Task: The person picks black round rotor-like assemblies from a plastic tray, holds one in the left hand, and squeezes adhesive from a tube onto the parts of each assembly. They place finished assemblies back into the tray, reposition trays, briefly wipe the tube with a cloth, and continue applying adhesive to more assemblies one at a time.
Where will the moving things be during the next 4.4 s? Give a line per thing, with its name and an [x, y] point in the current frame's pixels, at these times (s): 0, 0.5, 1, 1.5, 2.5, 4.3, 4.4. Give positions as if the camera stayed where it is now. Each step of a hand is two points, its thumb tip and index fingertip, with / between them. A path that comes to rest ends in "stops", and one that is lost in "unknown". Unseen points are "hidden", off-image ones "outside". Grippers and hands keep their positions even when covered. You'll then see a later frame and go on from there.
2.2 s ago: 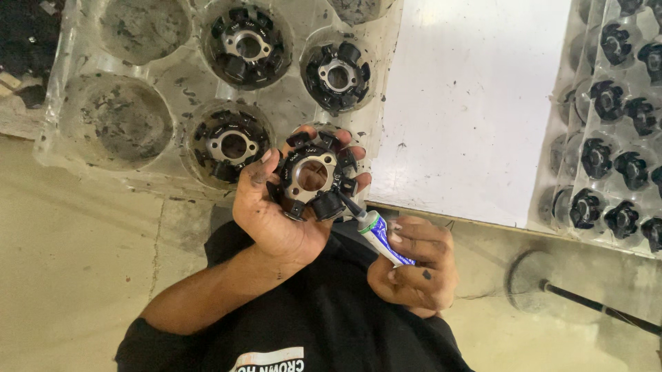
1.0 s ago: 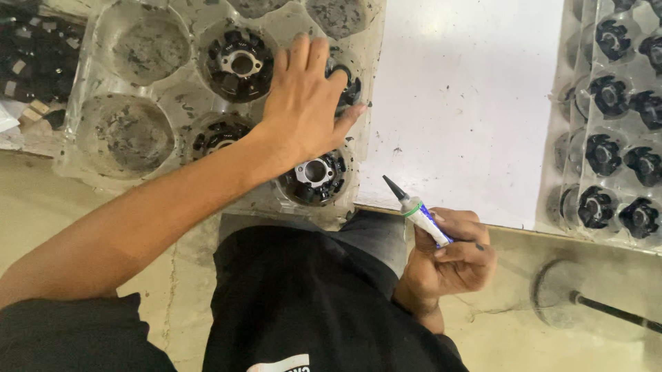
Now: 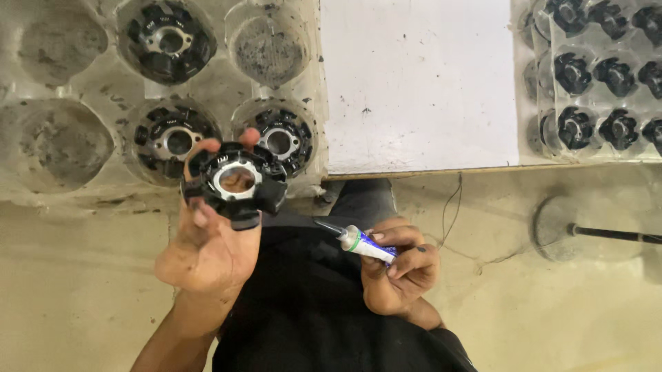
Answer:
adhesive tube with nozzle: [364, 245] [349, 247] [343, 250] [335, 264] [329, 263] [392, 218] [394, 214]
black round rotor assembly: [236, 183] [210, 233] [220, 237] [231, 250] [224, 225] hidden [282, 24]
left hand: [206, 211]/[213, 134] [163, 246]/[202, 182] [203, 270]/[233, 212] [235, 275]/[248, 214] [226, 241]/[242, 201] unknown
right hand: [367, 253]/[396, 266] [348, 257]/[380, 267] [342, 256]/[376, 266] [342, 262]/[362, 285] [333, 263]/[351, 280] [382, 216]/[415, 240] [385, 212]/[418, 234]

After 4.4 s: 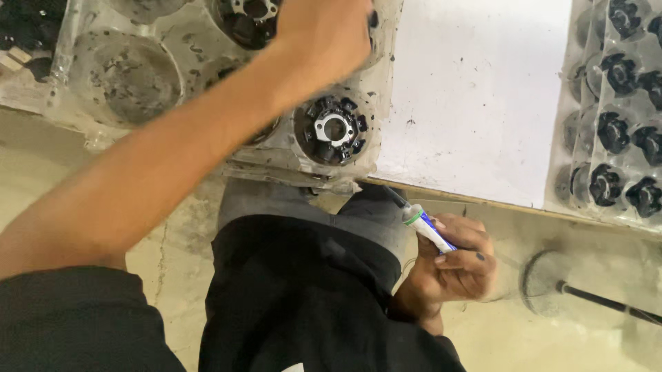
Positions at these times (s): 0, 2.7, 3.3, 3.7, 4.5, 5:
adhesive tube with nozzle: [426, 228] outside [588, 72] [577, 26] outside [37, 2]
black round rotor assembly: [333, 128] [454, 167] [493, 195] [482, 175] stops
black round rotor assembly: [357, 23] [476, 75] [510, 140] [509, 130] stops
clear plastic tray: [228, 36] [399, 31] [490, 67] [493, 34] stops
left hand: [351, 49]/[350, 30] [327, 123]/[334, 123] [433, 185]/[429, 189] [360, 262]/[372, 234] unknown
right hand: [419, 225]/[446, 253] outside [570, 76]/[586, 68] [534, 36]/[560, 26] [106, 21]/outside [28, 26]/[30, 18]

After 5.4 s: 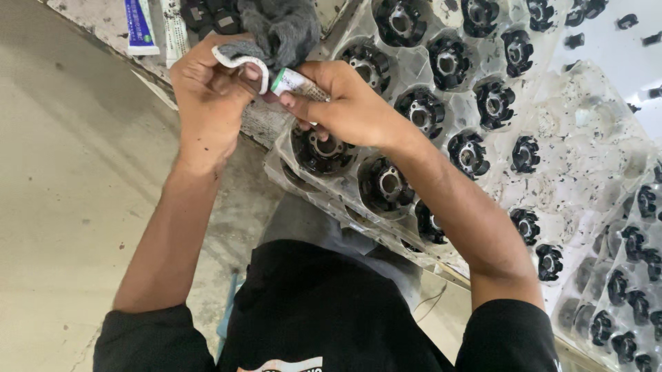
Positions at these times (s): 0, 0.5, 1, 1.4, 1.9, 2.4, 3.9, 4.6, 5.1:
adhesive tube with nozzle: [296, 86] [332, 112] [371, 137] [374, 147] [366, 158] [364, 166] [403, 175] [405, 192] [407, 186]
gray knitted cloth glove: [267, 36] [306, 64] [369, 100] [376, 106] [370, 115] [368, 117] [425, 138] stops
left hand: [258, 70]/[249, 51] [289, 95]/[282, 90] [344, 128]/[351, 125] [358, 125]/[356, 117] [353, 129]/[345, 119] [355, 132]/[345, 120] [412, 146]/[410, 142] [396, 156]/[406, 143] [410, 154]/[401, 139]
right hand: [283, 102]/[289, 108] [351, 123]/[344, 107] [377, 140]/[375, 127] [374, 159]/[381, 155] [369, 173]/[367, 169] [374, 167]/[367, 174] [393, 195]/[387, 186] [418, 213]/[395, 207] [417, 207]/[406, 198]

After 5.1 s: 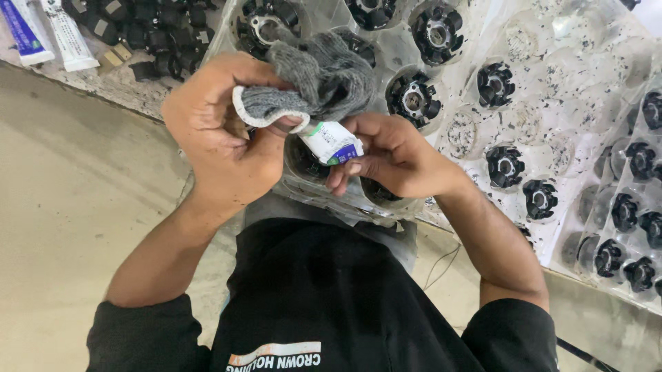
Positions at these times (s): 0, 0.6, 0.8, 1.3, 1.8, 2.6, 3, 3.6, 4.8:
adhesive tube with nozzle: [332, 143] [336, 153] [333, 156] [347, 187] [364, 167] [345, 171] [348, 169] [395, 148] [399, 175]
gray knitted cloth glove: [312, 83] [322, 96] [320, 93] [345, 121] [348, 123] [307, 141] [297, 133] hidden hidden
black round rotor assembly: [235, 124] [235, 124] [235, 124] [235, 124] [235, 124] [235, 124] [235, 124] [235, 124] [276, 139]
left hand: [298, 104]/[281, 89] [301, 125]/[287, 114] [294, 109]/[280, 96] [317, 128]/[310, 109] [332, 149]/[312, 139] [292, 162]/[280, 169] [274, 161]/[249, 154] [129, 7]/outside [251, 180]/[259, 83]
right hand: [348, 163]/[334, 156] [346, 160]/[343, 165] [351, 177]/[358, 150] [358, 209]/[359, 204] [367, 176]/[374, 151] [348, 176]/[348, 160] [354, 173]/[365, 153] [410, 153]/[398, 138] [413, 189]/[410, 167]

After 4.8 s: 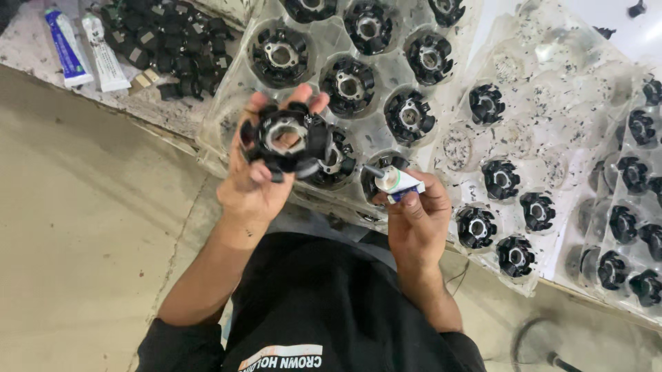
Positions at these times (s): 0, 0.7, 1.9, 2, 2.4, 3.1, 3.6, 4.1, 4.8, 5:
adhesive tube with nozzle: [398, 183] [385, 220] [389, 218] [389, 217] [389, 209] [392, 203] [409, 201] [416, 195] [392, 218] [389, 217]
black round rotor assembly: [287, 139] [328, 164] [334, 165] [325, 162] [326, 166] [286, 150] [256, 127] stops
black round rotor assembly: [280, 56] [280, 56] [280, 56] [280, 56] [280, 56] [280, 56] [280, 56] [291, 82] [348, 159] [350, 159]
left hand: [264, 175]/[272, 94] [291, 180]/[327, 143] [299, 172]/[328, 142] [283, 159]/[315, 133] [286, 157]/[322, 136] [238, 134]/[279, 120] [259, 99]/[266, 84] [307, 108]/[284, 85] [326, 187]/[340, 144] [339, 185]/[353, 148]
right hand: [411, 196]/[408, 176] [389, 221]/[404, 221] [392, 219]/[407, 226] [393, 217]/[406, 222] [394, 210]/[411, 215] [394, 206]/[411, 205] [412, 207]/[431, 198] [418, 206]/[436, 189] [393, 220]/[414, 229] [388, 223]/[407, 231]

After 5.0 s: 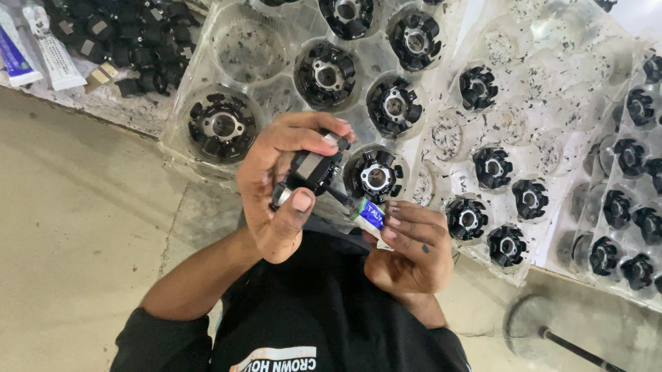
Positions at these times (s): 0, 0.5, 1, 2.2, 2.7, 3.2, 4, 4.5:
adhesive tube with nozzle: [371, 217] [373, 217] [381, 212] [402, 207] [415, 194] [410, 192] [388, 236] [381, 225]
black round rotor assembly: [311, 172] [307, 164] [306, 163] hidden [250, 47] stops
black round rotor assembly: [309, 154] [309, 154] [309, 154] [309, 154] [310, 155] [336, 195] [333, 179] [333, 166]
left hand: [309, 194]/[325, 149] [299, 176]/[320, 140] [266, 158]/[298, 129] unknown
right hand: [371, 222]/[390, 232] [374, 216]/[392, 230] [377, 213]/[401, 226] [406, 214]/[430, 215] [416, 207]/[438, 189] [425, 202]/[425, 183] [386, 236]/[407, 249] [377, 228]/[396, 243]

